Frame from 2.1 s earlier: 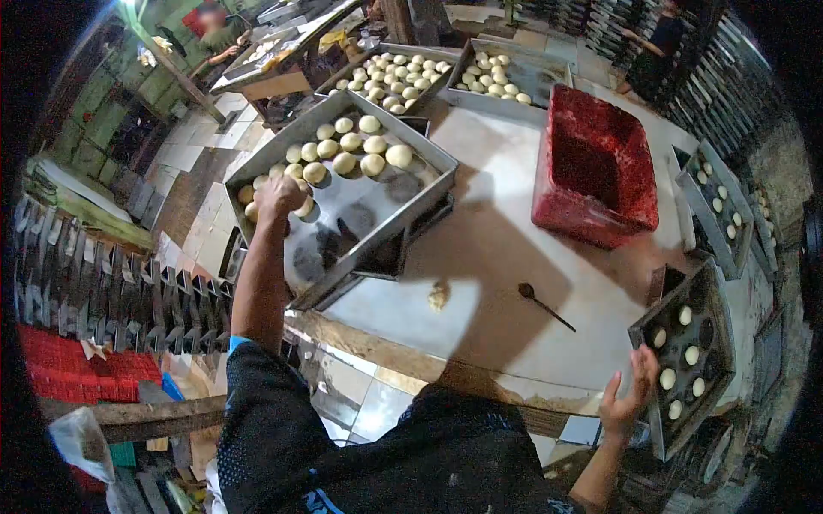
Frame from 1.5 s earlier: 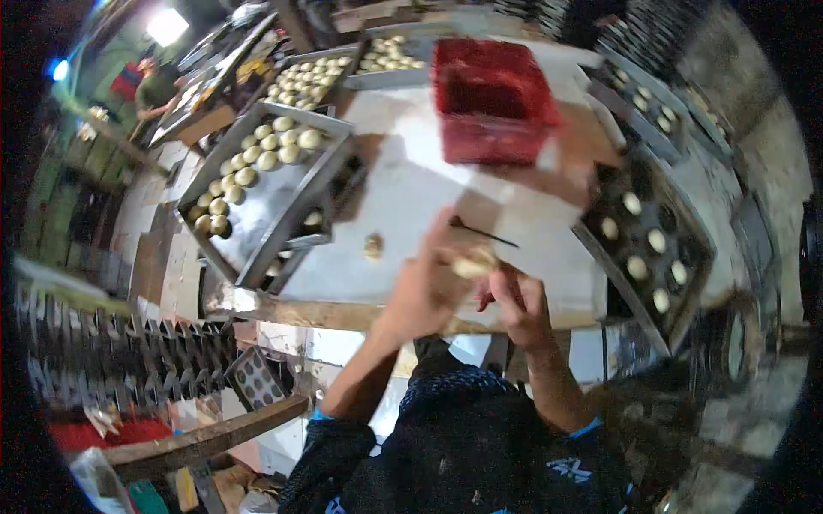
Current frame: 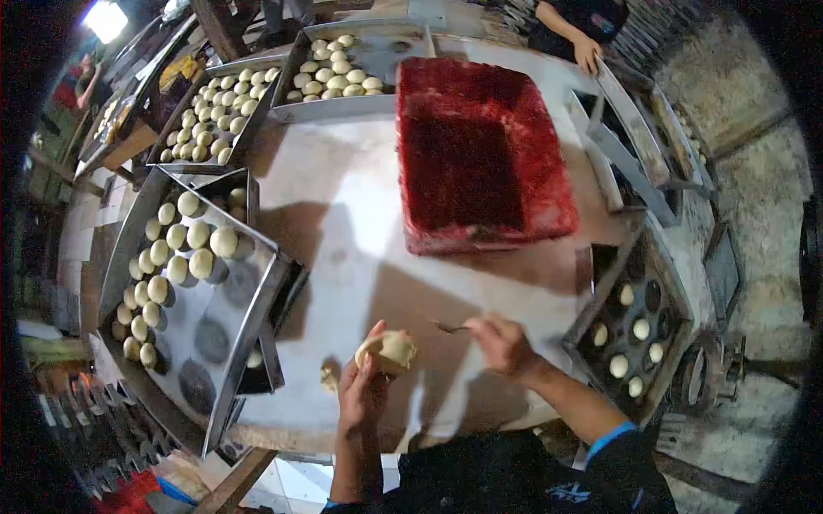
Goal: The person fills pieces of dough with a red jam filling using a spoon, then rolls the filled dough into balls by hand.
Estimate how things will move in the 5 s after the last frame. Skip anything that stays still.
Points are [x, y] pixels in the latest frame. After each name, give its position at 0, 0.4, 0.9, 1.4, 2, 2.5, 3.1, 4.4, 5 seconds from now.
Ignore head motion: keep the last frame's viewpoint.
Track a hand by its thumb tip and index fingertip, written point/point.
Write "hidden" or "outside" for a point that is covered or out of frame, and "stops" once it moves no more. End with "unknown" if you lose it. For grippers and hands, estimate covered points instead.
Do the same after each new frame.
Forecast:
metal spoon: [457, 328] [467, 173] [489, 220] [470, 272] [458, 349] [467, 344] stops
pale dough ball: [387, 351] [377, 328] [381, 308] [412, 293] [432, 376] outside outside [613, 398] [642, 261]
left hand: [370, 355]/[384, 327] [356, 326]/[378, 311] [375, 314]/[380, 290] [385, 288]/[406, 267] [409, 378]/[423, 350] outside/[521, 496] outside [596, 389]/[597, 374] [598, 389]/[594, 363]
right hand: [481, 331]/[473, 316] [482, 178]/[477, 178] [495, 212]/[491, 214] [499, 280]/[483, 270] [468, 377]/[461, 362] outside outside [660, 420]/[663, 403] [644, 267]/[645, 253]

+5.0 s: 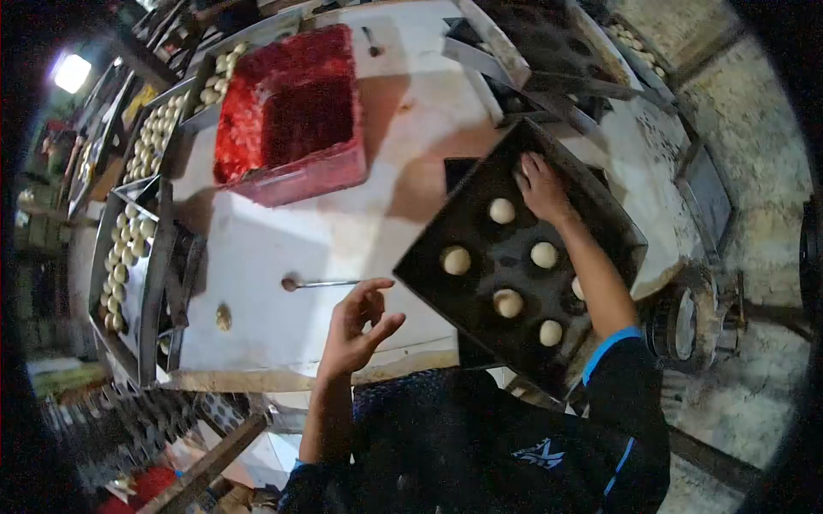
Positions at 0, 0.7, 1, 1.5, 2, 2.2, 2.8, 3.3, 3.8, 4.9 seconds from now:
metal spoon: [321, 283] [321, 283] [321, 283] [321, 283] [321, 283] [321, 283] [308, 288] [285, 125] [299, 164] [299, 282]
pale dough ball: [138, 247] [135, 248] [106, 260] [293, 467] [349, 463] [308, 453] [193, 314] [197, 258] [193, 254] [210, 316]
left hand: [405, 322]/[395, 287] [137, 252]/[137, 259] [118, 265]/[108, 260] [300, 469]/[287, 441] [350, 470]/[359, 444] [297, 436]/[319, 419] [190, 319]/[212, 301] [194, 264]/[219, 256] [190, 265]/[216, 254] [204, 308]/[221, 286]
right hand: [526, 173]/[527, 156] [281, 284]/[281, 265] [215, 357]/[215, 340] [305, 496]/[296, 466] [369, 435]/[357, 412] [304, 428]/[291, 404] [312, 291]/[314, 281] [276, 118]/[270, 117] [264, 160]/[267, 164] [250, 305]/[249, 296]

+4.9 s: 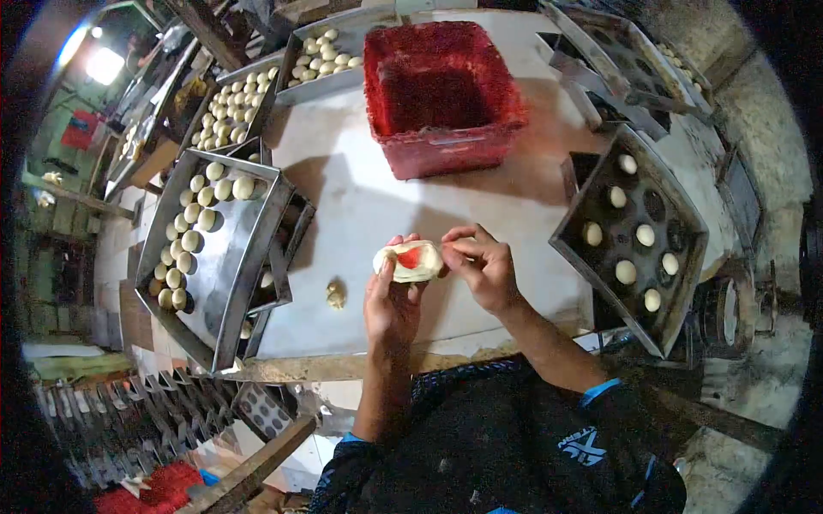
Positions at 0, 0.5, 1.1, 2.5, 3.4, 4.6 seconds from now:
pale dough ball: [409, 261] [565, 399] [448, 451] [670, 214] [659, 199] [659, 199]
pale dough ball: [206, 220] [206, 220] [206, 220] hidden [203, 223] [616, 376]
left hand: [382, 258]/[398, 238] [563, 414]/[541, 357] [478, 438]/[439, 426] [661, 267]/[659, 244] [207, 210]/[198, 216] [628, 390]/[618, 362]
right hand: [448, 254]/[440, 247] [590, 405]/[597, 401] [467, 473]/[471, 466] [677, 210]/[671, 203] [592, 242]/[595, 229] [624, 356]/[605, 342]

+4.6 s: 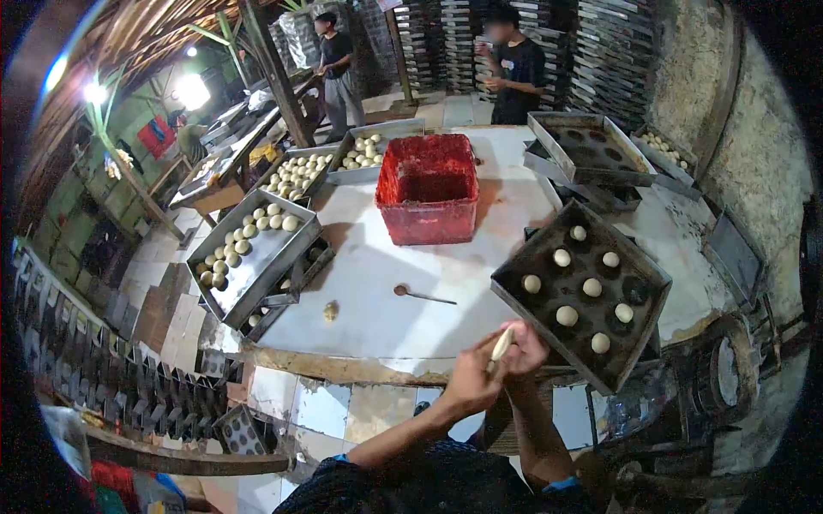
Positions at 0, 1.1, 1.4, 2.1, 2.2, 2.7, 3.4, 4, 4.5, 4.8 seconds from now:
metal spoon: [424, 296] [431, 162] [435, 182] [425, 204] [422, 202] [403, 195] [415, 274] [424, 295] stops
pale dough ball: [502, 346] [350, 235] [350, 230] [342, 224] [345, 225] [341, 208] [346, 226] [404, 255] [477, 359] [411, 374]
left hand: [509, 352]/[505, 335] [351, 258]/[365, 260] [349, 250]/[363, 253] [341, 245]/[354, 247] [344, 246]/[356, 247] [343, 231]/[353, 230] [345, 248]/[354, 247] [413, 287]/[402, 269] [444, 376]/[451, 347] [402, 383]/[405, 358]
right hand: [513, 333]/[501, 329] [432, 171]/[430, 169] [438, 184]/[435, 186] [424, 196]/[425, 201] [421, 196]/[422, 201] [404, 185]/[406, 192] [421, 281]/[415, 266] [418, 280]/[420, 274] [472, 376]/[473, 366] [425, 381]/[432, 362]

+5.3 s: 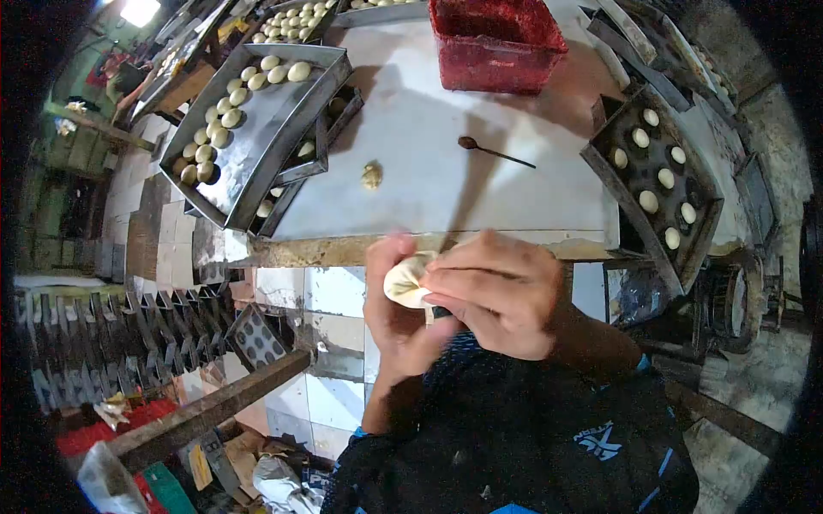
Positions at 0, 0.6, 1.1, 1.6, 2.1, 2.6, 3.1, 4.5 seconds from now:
pale dough ball: [410, 280] [664, 179] [694, 201] [696, 181] [704, 220] hidden hidden hidden
metal baking tray with dark round marks: [256, 339] [256, 339] [256, 339] [256, 339] [256, 339] [256, 339] [256, 339] [142, 335]
left hand: [425, 316]/[403, 246] [686, 218]/[654, 152] [688, 227]/[686, 216] [654, 183]/[647, 164] [440, 298]/[422, 290] [179, 447]/[176, 463] [207, 429]/[192, 439] [191, 421]/[182, 444]
right hand: [442, 298]/[438, 277] [654, 210]/[662, 184] [704, 202]/[703, 191] [687, 193]/[697, 174] [561, 181]/[557, 155] [223, 365]/[218, 358] [269, 323]/[275, 320] [171, 338]/[170, 336]

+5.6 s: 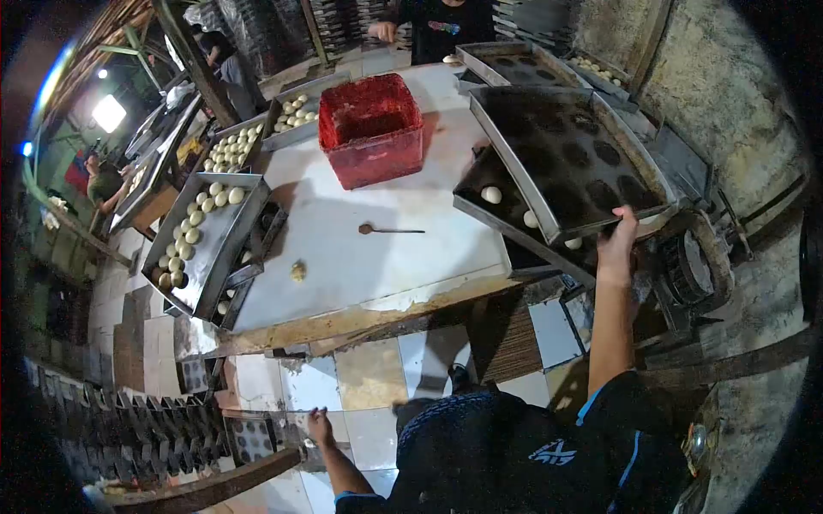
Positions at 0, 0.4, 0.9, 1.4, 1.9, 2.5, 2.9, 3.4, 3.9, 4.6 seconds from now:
metal spoon: [391, 230] [391, 230] [391, 230] [391, 230] [391, 230] [391, 230] [391, 230] [378, 183] [359, 134] [344, 129]
pale dough ball: [177, 278] [177, 278] [177, 278] [174, 276] [306, 275] [469, 282] [367, 257] [312, 204] [314, 209] [301, 163]
metal baking tray with dark round marks: [568, 157] [565, 178] [586, 184] [540, 163] [556, 181] stops
left hand: [323, 409]/[317, 407] [250, 392]/[243, 391] [214, 301]/[207, 296] [175, 272]/[167, 274] [301, 288]/[268, 248] [484, 287]/[479, 256] [359, 253]/[378, 254] [295, 191]/[313, 193] [296, 197]/[315, 202] [288, 156]/[298, 154]
right hand: [618, 207]/[621, 205] [602, 223]/[598, 221] [624, 215]/[642, 226] [464, 161]/[466, 151] [308, 279]/[312, 267] [477, 271]/[467, 255] [373, 222]/[365, 215] [381, 182]/[383, 179] [364, 132]/[363, 134] [350, 121]/[350, 130]

